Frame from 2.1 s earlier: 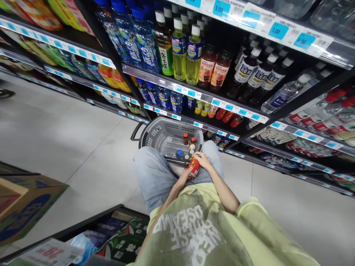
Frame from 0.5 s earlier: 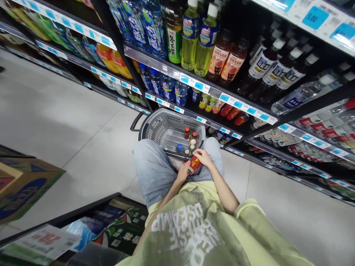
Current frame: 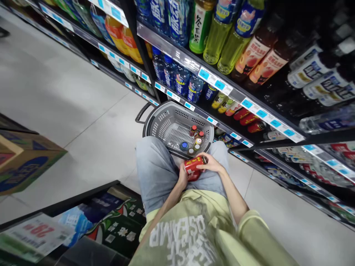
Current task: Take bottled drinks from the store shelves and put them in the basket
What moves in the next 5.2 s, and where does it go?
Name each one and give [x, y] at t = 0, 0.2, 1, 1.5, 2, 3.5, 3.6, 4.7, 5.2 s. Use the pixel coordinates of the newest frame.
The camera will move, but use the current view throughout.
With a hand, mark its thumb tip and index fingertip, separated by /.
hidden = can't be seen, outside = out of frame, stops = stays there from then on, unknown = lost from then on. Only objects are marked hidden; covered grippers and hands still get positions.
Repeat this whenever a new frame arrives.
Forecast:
red drink can: [195, 164] [196, 146] [191, 150] hidden hidden [191, 144] stops
right hand: [197, 167]/[196, 157] [196, 151]/[199, 144] [191, 145]/[187, 142] [189, 147]/[185, 144] [188, 148]/[185, 145] [179, 170]/[177, 165] [185, 169]/[181, 164] [283, 143]/[283, 142] [280, 154]/[282, 157]

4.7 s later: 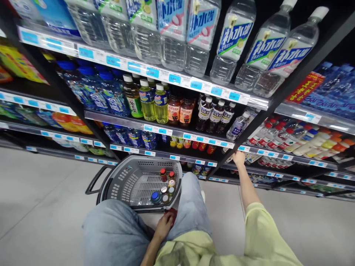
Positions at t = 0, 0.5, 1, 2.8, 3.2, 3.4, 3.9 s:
white-labelled drink bottle: hidden [236, 160] [226, 180] [173, 213] [173, 214] stops
right hand: [234, 152]/[235, 152] [236, 162]/[240, 164] [230, 166]/[231, 168] [170, 198]/[170, 199] stops

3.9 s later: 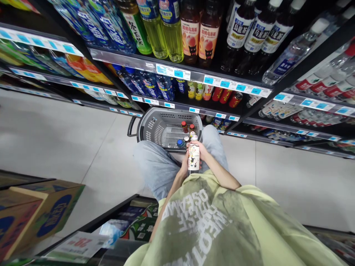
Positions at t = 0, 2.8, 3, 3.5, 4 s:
left hand: [188, 150]/[200, 155] [198, 161]/[194, 154] [195, 162]/[200, 158] [187, 154]/[185, 150] [193, 149]/[191, 151]
right hand: [190, 141]/[190, 144] [197, 133]/[197, 137] [199, 134]/[197, 138] [189, 142]/[190, 141] [182, 157]/[183, 149]

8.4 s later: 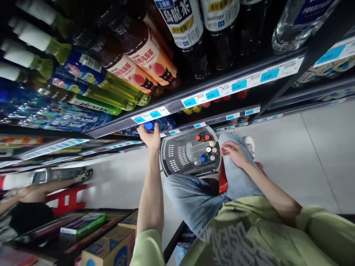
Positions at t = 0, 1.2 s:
blue Mizone bottle with blue cap: [157, 126] [239, 219]
left hand: [155, 124]/[148, 123] [234, 207]/[230, 211]
right hand: [223, 146]/[222, 148] [243, 199]/[236, 210]

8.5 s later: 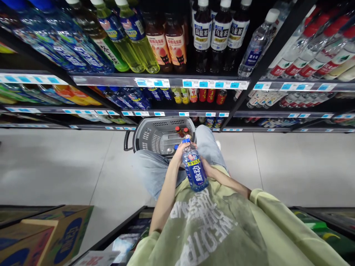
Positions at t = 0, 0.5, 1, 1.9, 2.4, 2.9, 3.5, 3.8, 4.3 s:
blue Mizone bottle with blue cap: [194, 168] [191, 169] [178, 173] [167, 138] [169, 139] [173, 138] [177, 137] stops
left hand: [191, 143]/[191, 144] [186, 146]/[184, 151] [153, 176]/[158, 169] [156, 143]/[154, 140] [165, 140]/[162, 138] unknown

